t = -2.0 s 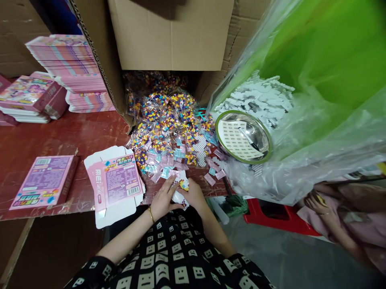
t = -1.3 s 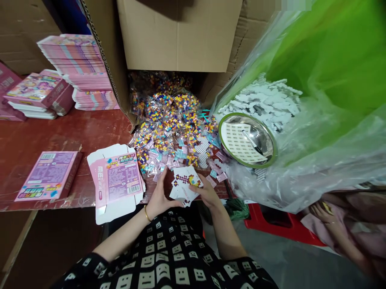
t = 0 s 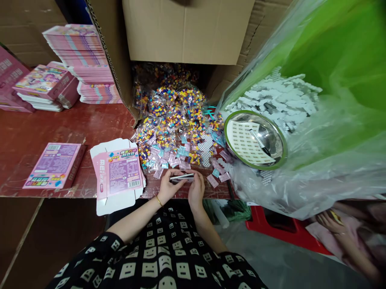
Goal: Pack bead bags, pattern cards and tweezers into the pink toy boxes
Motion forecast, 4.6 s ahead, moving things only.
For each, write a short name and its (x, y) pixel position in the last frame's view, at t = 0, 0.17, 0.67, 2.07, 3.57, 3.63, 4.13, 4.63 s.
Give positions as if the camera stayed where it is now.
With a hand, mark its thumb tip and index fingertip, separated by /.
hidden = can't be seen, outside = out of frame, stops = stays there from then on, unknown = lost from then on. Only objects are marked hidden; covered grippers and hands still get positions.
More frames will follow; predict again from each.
stack of pattern cards: (182, 177) (181, 181) (176, 176) (182, 187) stops
pink toy box: (121, 175) (121, 175) (121, 175) (122, 174) (175, 184) (174, 189) (147, 184) (141, 189)
left hand: (187, 180)/(181, 173) (188, 181)/(184, 181) (179, 176)/(182, 174) (113, 177)/(96, 166) (156, 204)/(161, 193) (155, 208)/(156, 210) (135, 176)/(123, 155) (128, 171)/(115, 153)
right hand: (196, 175)/(191, 173) (191, 178)/(188, 175) (186, 177)/(185, 172) (151, 176)/(147, 173) (159, 217)/(146, 216) (156, 208)/(149, 203) (162, 183)/(175, 154) (150, 189)/(163, 157)

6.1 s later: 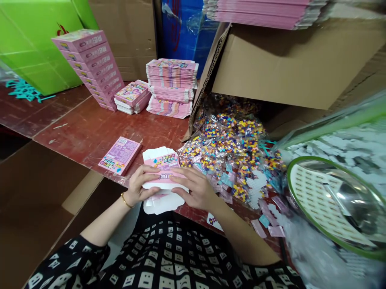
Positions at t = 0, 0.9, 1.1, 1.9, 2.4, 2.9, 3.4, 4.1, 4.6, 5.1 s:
pink toy box: (164, 177) (149, 181) (172, 201) (184, 222) (185, 212) (162, 183) stops
bag of colorful beads: hidden hidden hidden hidden hidden (244, 135) (188, 178) (182, 182) (177, 181) (195, 184)
pattern card: hidden hidden hidden hidden hidden hidden hidden (228, 200) (259, 185) (233, 186)
white plastic pegboard: (258, 187) (258, 187) (258, 187) (258, 187) (258, 187) (258, 187) (258, 187) (258, 187) (258, 198) (223, 200)
left hand: (158, 188)/(160, 177) (120, 183)/(118, 180) (155, 198)/(138, 187) (178, 235)/(173, 214) (185, 229)/(176, 214) (165, 174)/(148, 156) (190, 185)/(180, 185) (185, 186)/(177, 177) (179, 185)/(171, 171) (190, 181)/(191, 176)
right hand: (172, 189)/(169, 179) (192, 203)/(196, 179) (221, 221)/(208, 220) (210, 179)/(207, 177) (211, 202)/(208, 199) (248, 140)/(252, 141) (222, 199)/(226, 195) (234, 202)/(231, 205) (266, 179)/(273, 185) (240, 184)/(238, 177)

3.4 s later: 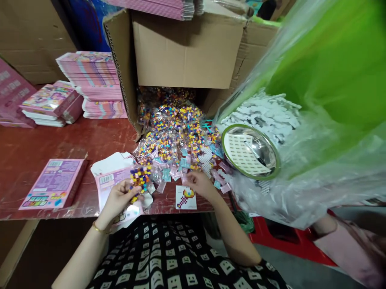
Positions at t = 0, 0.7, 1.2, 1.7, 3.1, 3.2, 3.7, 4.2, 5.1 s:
pink toy box: (116, 189) (116, 189) (116, 189) (116, 189) (116, 189) (116, 189) (116, 189) (108, 196) (108, 188)
bag of colorful beads: (141, 178) (139, 184) (135, 186) (149, 182) (151, 187) (152, 188) (155, 182) (144, 184) (112, 185)
pattern card: hidden (188, 181) (206, 159) (182, 169) (148, 177) (148, 176) (143, 179) (139, 178) hidden
white plastic pegboard: (206, 159) (206, 159) (207, 169) (178, 185) (147, 201) (148, 201) hidden hidden hidden
teal plastic tweezers: hidden hidden hidden hidden (188, 138) (177, 146) (145, 179) (138, 178) (112, 191)
left hand: (142, 186)/(136, 189) (140, 188)/(134, 181) (136, 189)/(126, 178) (139, 182)/(146, 174) (148, 178)/(144, 174) (149, 178)/(144, 174) (145, 182)/(142, 179) (136, 196)/(112, 181) (117, 203)/(95, 191)
right hand: (180, 183)/(183, 178) (192, 180)/(191, 184) (209, 153)/(215, 155) (185, 165)/(185, 160) (195, 145)/(195, 144) (186, 154)/(186, 153) (149, 197)/(147, 188) (131, 172)/(136, 158) (123, 209)/(105, 177)

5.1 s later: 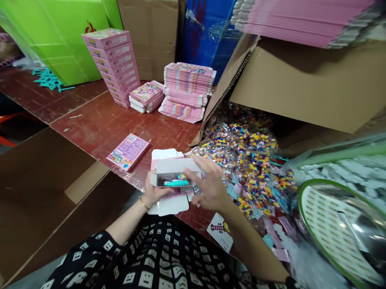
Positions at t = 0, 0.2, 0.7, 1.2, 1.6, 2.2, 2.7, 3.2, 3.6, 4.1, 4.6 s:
pink toy box: (174, 178) (177, 174) (179, 176) (178, 192) (172, 180) (172, 178) (162, 167) (128, 149) stops
pink toy box: (168, 202) (168, 202) (168, 202) (168, 202) (168, 202) (168, 202) (168, 202) (168, 179) (170, 183) (184, 174) (177, 170)
bag of colorful beads: (178, 177) (178, 174) (181, 177) (177, 192) hidden hidden hidden hidden hidden hidden hidden
teal plastic tweezers: (177, 183) (176, 179) (186, 182) (184, 199) hidden hidden hidden hidden hidden hidden hidden
left hand: (171, 193)/(158, 173) (169, 186)/(151, 166) (173, 189)/(155, 168) (171, 206)/(163, 191) (165, 187)/(154, 177) (160, 185)/(163, 178) (144, 165)/(137, 158) (127, 140)/(120, 138) (162, 175)/(152, 159) (174, 175)/(173, 173) (173, 179)/(170, 172)
right hand: (190, 206)/(185, 171) (190, 185)/(196, 166) (181, 191)/(186, 178) (197, 191)/(192, 177) (181, 202)/(180, 182) (183, 186)/(173, 178) (186, 182)/(194, 160) (179, 182)/(175, 180) (165, 164)/(168, 160) (190, 167)/(196, 155) (187, 183)/(194, 166)

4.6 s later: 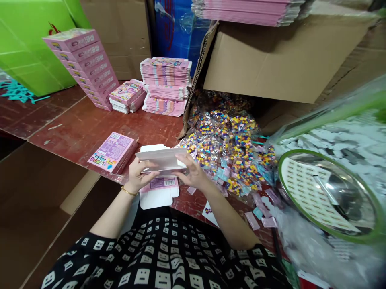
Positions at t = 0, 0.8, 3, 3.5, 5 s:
stack of pattern cards: (210, 213) (210, 213) (216, 209) (218, 210) (222, 208)
pink toy box: (162, 162) (171, 161) (154, 180) (157, 178) hidden
left hand: (158, 171)/(155, 165) (163, 168)/(165, 160) (156, 171)/(138, 156) (162, 176)/(155, 164) unknown
right hand: (174, 173)/(176, 156) (180, 168)/(174, 159) (219, 206)/(224, 199) (229, 198)/(229, 201) (183, 164)/(176, 160)

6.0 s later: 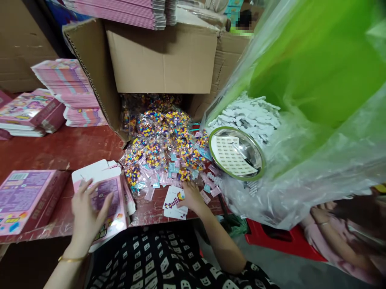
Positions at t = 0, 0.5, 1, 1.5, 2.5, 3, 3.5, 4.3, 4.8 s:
pattern card: (176, 197) (191, 190) (169, 176) (156, 182) (147, 177) (158, 178) (151, 178) (138, 192) (106, 175)
bag of colorful beads: hidden (170, 148) (164, 163) (155, 191) (147, 189) (159, 192) (154, 190) (143, 202) (107, 167)
white plastic pegboard: hidden hidden hidden hidden (243, 108) (157, 191) (151, 189) (139, 202) (105, 179)
teal plastic tweezers: hidden hidden hidden hidden hidden (192, 127) (179, 143) (144, 186) (110, 170)
left hand: (121, 190)/(112, 179) (176, 142)/(172, 147) (154, 159)/(153, 167) (156, 183)/(154, 181) (147, 180)/(147, 178) (161, 182)/(157, 172) (151, 179)/(150, 175) (145, 200)/(141, 185) (104, 201)/(82, 190)
right hand: (179, 206)/(181, 185) (197, 188)/(193, 189) (178, 171)/(180, 175) (185, 161)/(185, 162) (232, 107)/(238, 101) (188, 130)/(188, 129) unknown

